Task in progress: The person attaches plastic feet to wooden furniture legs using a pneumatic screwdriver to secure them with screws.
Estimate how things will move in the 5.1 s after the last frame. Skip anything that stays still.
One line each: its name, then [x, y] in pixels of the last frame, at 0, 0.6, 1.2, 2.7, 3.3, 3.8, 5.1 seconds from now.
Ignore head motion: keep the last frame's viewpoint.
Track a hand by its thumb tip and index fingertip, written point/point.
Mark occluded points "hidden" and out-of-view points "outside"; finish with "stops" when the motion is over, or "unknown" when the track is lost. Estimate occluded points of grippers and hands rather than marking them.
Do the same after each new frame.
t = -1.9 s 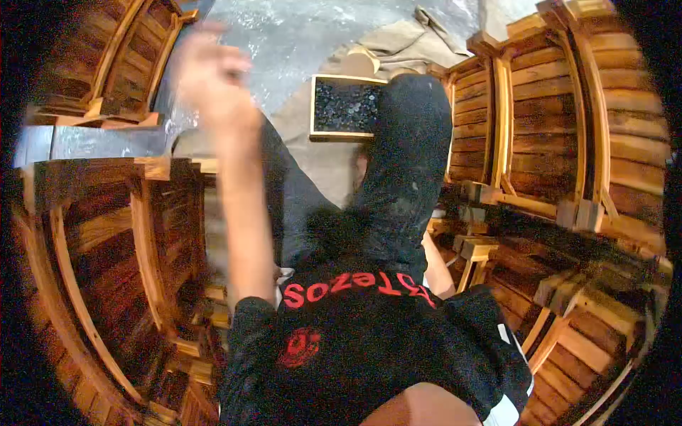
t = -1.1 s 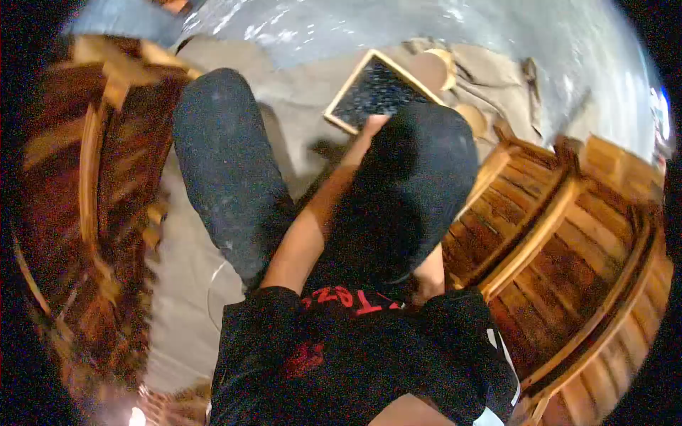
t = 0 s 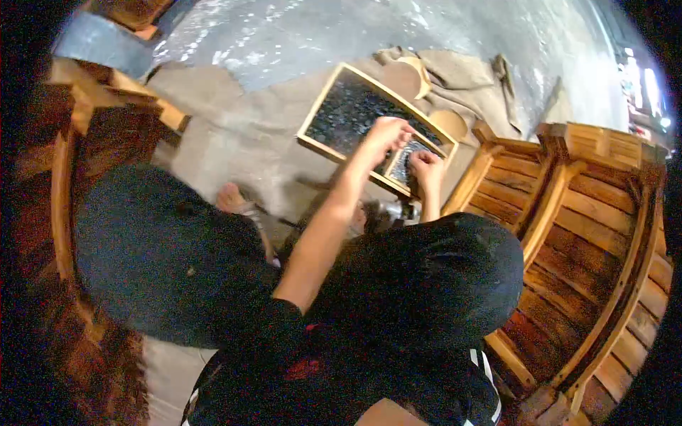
handful of silver screws: hidden [405, 143] [409, 150] [407, 149] [395, 137] [398, 147] [355, 104]
left hand: [406, 124]/[412, 132] [408, 126]/[418, 136] [416, 135]/[424, 142] [414, 133]/[424, 140] [400, 122]/[414, 130] [405, 134]/[414, 146] [358, 82]/[375, 93]
right hand: [411, 158]/[411, 156] [408, 147]/[407, 140] [417, 150]/[418, 142] [431, 149]/[433, 146] [402, 167]/[408, 162] [423, 164]/[424, 161] [344, 138]/[350, 132]

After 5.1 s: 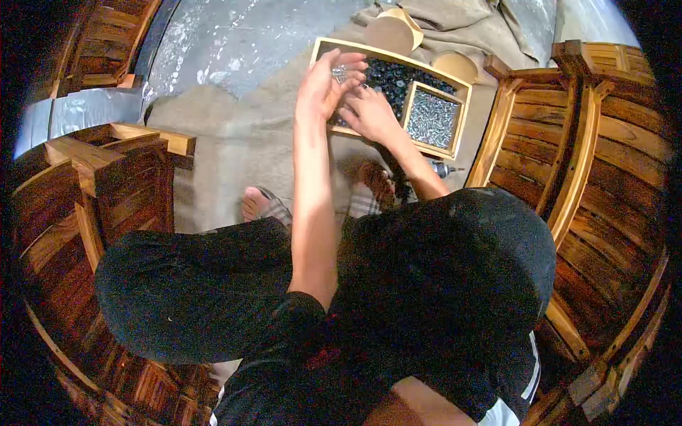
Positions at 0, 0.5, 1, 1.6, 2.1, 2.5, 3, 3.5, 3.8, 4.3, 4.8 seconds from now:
handful of silver screws: [340, 75] [347, 87] hidden hidden hidden hidden hidden hidden hidden hidden hidden
handful of black plastic feet: hidden hidden [384, 79] [371, 90] [368, 96] [366, 98] [365, 104] [365, 99] [354, 92] [352, 93] [338, 82]
left hand: [335, 52]/[358, 57] [346, 65]/[362, 75] [368, 81]/[371, 83] [363, 77]/[367, 80] [364, 76]/[366, 84] [364, 78]/[367, 81] [360, 70]/[366, 80] [366, 83]/[377, 82] [355, 74]/[371, 70] [358, 77]/[373, 69] [343, 61]/[357, 53]
right hand: [344, 112]/[350, 104] [366, 80]/[367, 90] [396, 55]/[386, 72] [384, 54]/[377, 63] [382, 60]/[388, 78] [399, 56]/[387, 76] [372, 67]/[368, 86] [407, 61]/[401, 73] [443, 75]/[417, 80] [382, 127]/[377, 139] [392, 126]/[375, 133]

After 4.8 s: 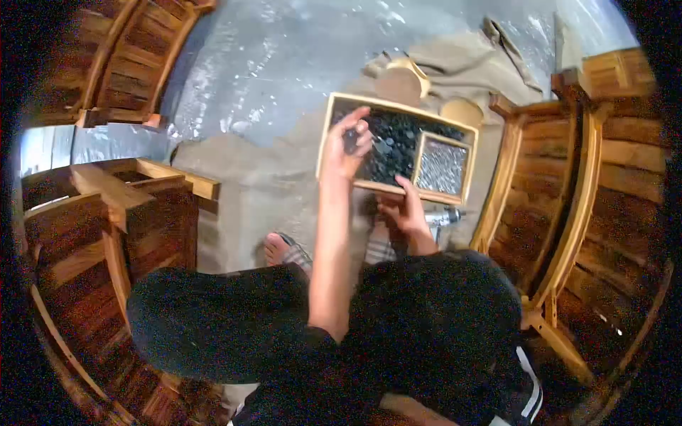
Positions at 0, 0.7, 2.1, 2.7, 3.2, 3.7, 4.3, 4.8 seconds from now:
wooden box of plastic feet and screws: [397, 147] [405, 143] [294, 45] outside stops
silver pneumatic screwdriver: [439, 219] [439, 219] [439, 219] [439, 219] hidden hidden hidden [394, 185]
handful of black plastic feet: [351, 140] [332, 138] [261, 171] [294, 152] [377, 130] [332, 121] [271, 176] [249, 199]
left hand: [354, 119]/[366, 111] [329, 119]/[340, 105] [253, 149]/[270, 140] [282, 133]/[299, 134] [391, 109]/[403, 120] [362, 107]/[376, 129] [272, 152]/[291, 152] [237, 202]/[251, 198]
right hand: [403, 177]/[388, 184] [397, 181]/[389, 182] [306, 55]/[304, 59] [424, 135]/[417, 124] [426, 219]/[430, 204] [401, 209]/[404, 192] [360, 204]/[363, 184] [399, 191]/[398, 168]

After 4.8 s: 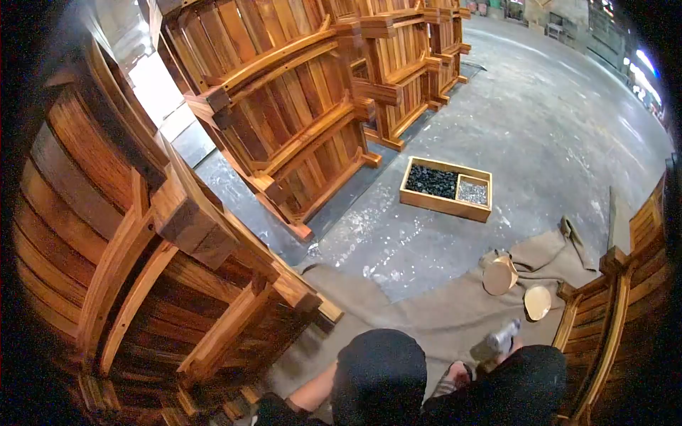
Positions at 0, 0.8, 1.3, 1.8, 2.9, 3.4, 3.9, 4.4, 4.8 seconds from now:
silver pneumatic screwdriver: [496, 344] [397, 275] [371, 354] [376, 354] [375, 350] stops
handful of black plastic feet: [386, 334] [344, 345] [343, 344] [342, 344] [343, 342] [342, 343] [340, 346] [337, 352] [335, 341]
left hand: [373, 332]/[384, 334] [340, 329]/[348, 330] [335, 328]/[340, 334] [344, 323]/[349, 329] [339, 324]/[345, 323] [338, 324]/[343, 323] [337, 327]/[343, 326] [337, 338]/[342, 338] [334, 331]/[340, 329]
right hand: [494, 350]/[497, 335] [424, 273]/[410, 262] [389, 350]/[380, 343] [390, 345]/[384, 340] stops

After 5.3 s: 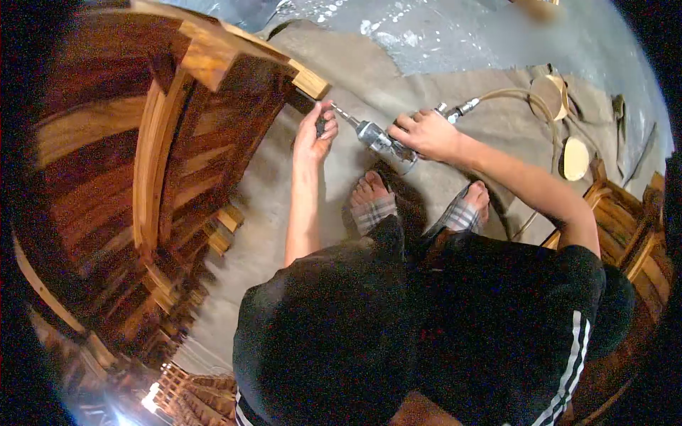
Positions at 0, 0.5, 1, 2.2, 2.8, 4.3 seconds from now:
handful of black plastic feet: [321, 126] [323, 120] [321, 121] [332, 118] [337, 121] [326, 122]
left hand: [319, 103]/[330, 104] [330, 96]/[337, 100] [328, 98]/[334, 106] [332, 100]/[339, 107] [336, 102]/[346, 102] [325, 105]/[334, 104]

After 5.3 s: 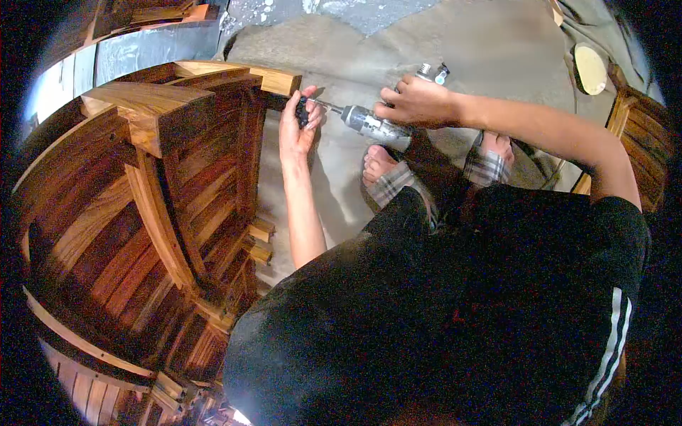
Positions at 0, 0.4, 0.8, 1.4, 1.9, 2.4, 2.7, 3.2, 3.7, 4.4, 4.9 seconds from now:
handful of black plastic feet: [303, 112] [305, 113] [310, 119] [307, 117] [307, 117] [311, 117] [310, 117] [312, 118] [316, 120] [323, 127] [356, 176]
left hand: [297, 92]/[313, 90] [301, 88]/[317, 91] [308, 92]/[321, 95] [306, 90]/[320, 98] [302, 89]/[318, 97] [307, 89]/[323, 96] [308, 89]/[322, 96] [310, 88]/[324, 97] [311, 94]/[325, 86] [311, 108]/[319, 101] [346, 155]/[359, 147]

